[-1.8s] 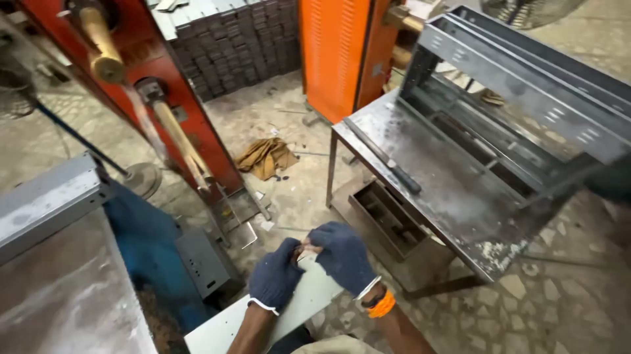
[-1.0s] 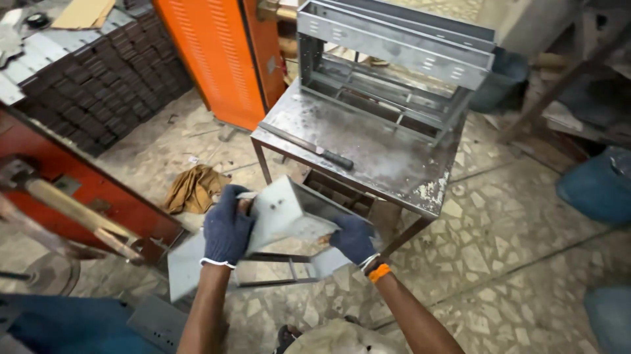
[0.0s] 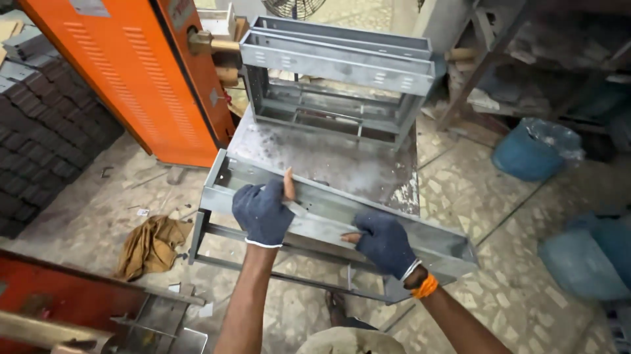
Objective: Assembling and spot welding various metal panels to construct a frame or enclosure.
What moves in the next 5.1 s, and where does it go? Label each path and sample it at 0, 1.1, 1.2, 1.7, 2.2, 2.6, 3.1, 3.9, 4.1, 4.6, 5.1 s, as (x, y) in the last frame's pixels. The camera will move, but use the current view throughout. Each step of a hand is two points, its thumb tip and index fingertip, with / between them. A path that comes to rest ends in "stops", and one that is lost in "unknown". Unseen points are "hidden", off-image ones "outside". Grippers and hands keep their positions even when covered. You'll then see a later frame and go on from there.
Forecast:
grey sheet-metal frame: (330, 231) (328, 102) (328, 103) (336, 101) (337, 110) (336, 118) (323, 104) (324, 100) (327, 96) (325, 100) (335, 94)
small metal strip: hidden (282, 123) (288, 118) (296, 126) (302, 131) hidden hidden hidden hidden hidden hidden
left hand: (287, 174)/(281, 196) (286, 104)/(277, 115) (294, 98)/(285, 110) (301, 109)/(294, 116) (307, 113)/(298, 121) (323, 103)/(315, 90) (349, 66)/(342, 43) (349, 61)/(342, 50) (349, 61)/(343, 52) (351, 64)/(344, 48) (344, 60)/(336, 48)
right hand: (343, 238)/(358, 228) (313, 101)/(314, 86) (314, 101)/(316, 93) (320, 93)/(321, 78) (333, 151)/(331, 123) (336, 157)/(334, 127) (334, 152)/(334, 133) (333, 151)/(334, 126) (327, 160)/(332, 128) (329, 164)/(330, 139) (332, 166)/(331, 140)

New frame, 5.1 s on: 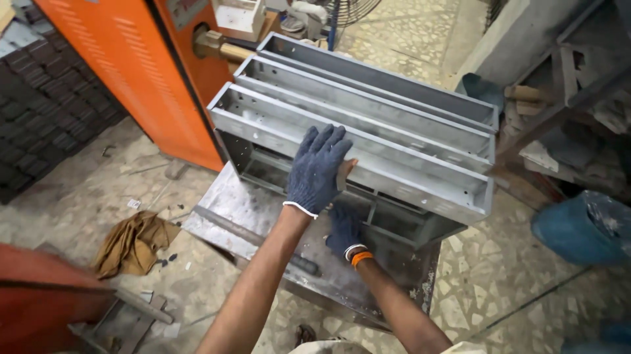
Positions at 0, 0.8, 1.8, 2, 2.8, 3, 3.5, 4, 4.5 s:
grey sheet-metal frame: (343, 169) outside stops
flat file with black handle: (256, 240) (244, 250) outside outside outside outside outside outside outside
left hand: (355, 162)/(348, 143) (241, 281)/(236, 281) outside outside outside outside outside outside outside
right hand: (324, 237)/(331, 206) (283, 258)/(283, 246) outside outside outside outside outside outside outside

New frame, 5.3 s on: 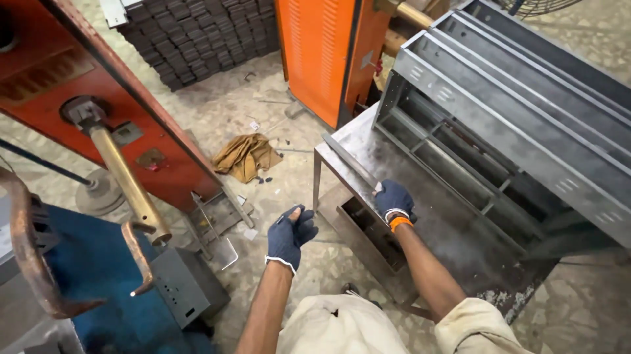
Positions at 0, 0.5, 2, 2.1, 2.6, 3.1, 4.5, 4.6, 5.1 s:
grey sheet-metal frame: outside outside outside outside outside outside (292, 281) (298, 282) (256, 308)
small metal strip: (289, 212) (300, 208) (202, 276) (180, 294) hidden hidden hidden hidden hidden
left hand: (297, 212)/(301, 207) (306, 208)/(310, 204) (205, 276)/(209, 268) (183, 292)/(188, 286) outside outside (265, 283)/(263, 279) (270, 287)/(271, 280) (219, 339)/(228, 334)
right hand: (373, 191)/(380, 190) (374, 191)/(380, 183) (266, 257)/(264, 249) (230, 282)/(227, 273) (149, 333)/(153, 326) (149, 343)/(150, 332) (279, 269)/(266, 258) (282, 269)/(268, 259) (222, 304)/(213, 288)

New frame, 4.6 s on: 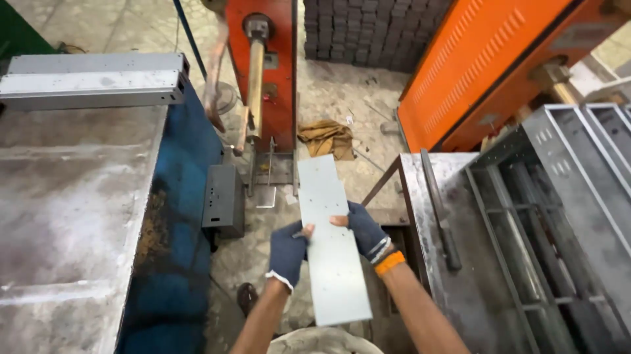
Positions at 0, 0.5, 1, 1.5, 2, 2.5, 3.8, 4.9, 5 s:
grey sheet-metal frame: (332, 241) (295, 232) (278, 195) (272, 196) (271, 199) (268, 194) (263, 197) stops
small metal strip: hidden hidden hidden (222, 184) (229, 165) (227, 157) (235, 167) (236, 162) (236, 162)
left hand: (313, 226)/(314, 224) (267, 225)/(271, 230) (266, 206)/(273, 194) (205, 203)/(222, 172) (206, 156)/(195, 122) (222, 140)/(230, 128) (240, 147)/(241, 132) stops
right hand: (333, 219)/(323, 207) (284, 206)/(278, 194) (263, 171)/(289, 148) (247, 188)/(282, 144) (246, 187)/(280, 140) (247, 187)/(280, 141) (244, 186)/(280, 143) (241, 180)/(275, 144) (242, 180)/(277, 143)

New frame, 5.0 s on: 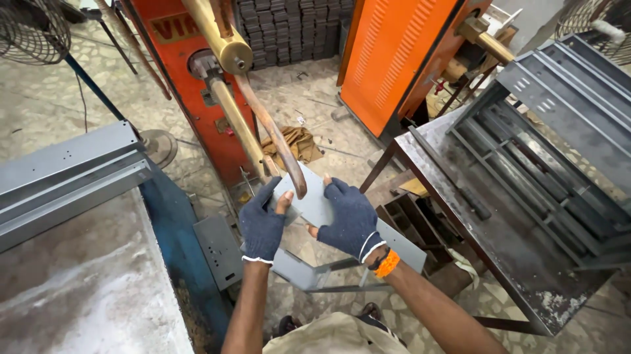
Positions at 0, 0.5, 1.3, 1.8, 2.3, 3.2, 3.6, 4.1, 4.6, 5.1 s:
grey sheet-metal frame: (333, 232) (329, 231) (334, 229) (335, 224) (339, 223) (348, 226) stops
left hand: (292, 195)/(278, 180) (287, 196)/(260, 174) (284, 195)/(263, 175) (280, 191)/(254, 180) (277, 186)/(259, 179) (277, 193)/(270, 177) (280, 196)/(272, 178) (282, 194)/(277, 177) (279, 192)/(279, 180) (278, 193)/(281, 185)

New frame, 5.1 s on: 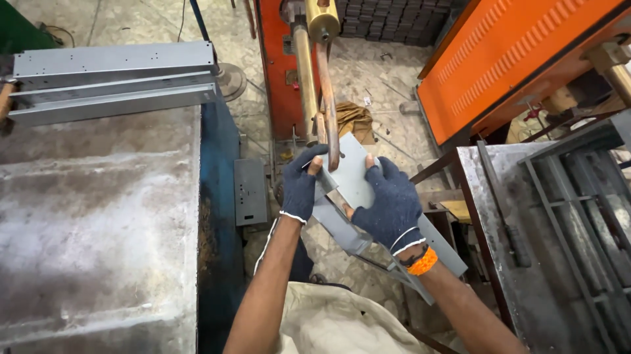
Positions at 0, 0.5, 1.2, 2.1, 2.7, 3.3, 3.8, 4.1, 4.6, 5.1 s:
grey sheet-metal frame: (375, 214) (376, 213) (377, 212) (375, 214) (371, 210) (383, 211) (400, 196) (402, 194) (377, 218) (357, 228)
left hand: (321, 157)/(326, 151) (322, 158)/(325, 147) (342, 185)/(321, 152) (342, 180)/(320, 151) (336, 179)/(315, 149) (345, 191)/(321, 160) (355, 189)/(321, 165) (353, 191)/(321, 167) (346, 189)/(323, 155) (342, 197)/(328, 159)
right hand: (346, 205)/(370, 156) (349, 211)/(371, 156) (349, 209)/(371, 156) (349, 208)/(370, 156) (342, 199)/(374, 145) (355, 210)/(374, 146) (374, 202)/(375, 138) (373, 201)/(375, 138) (355, 210)/(378, 156) (346, 217)/(380, 167)

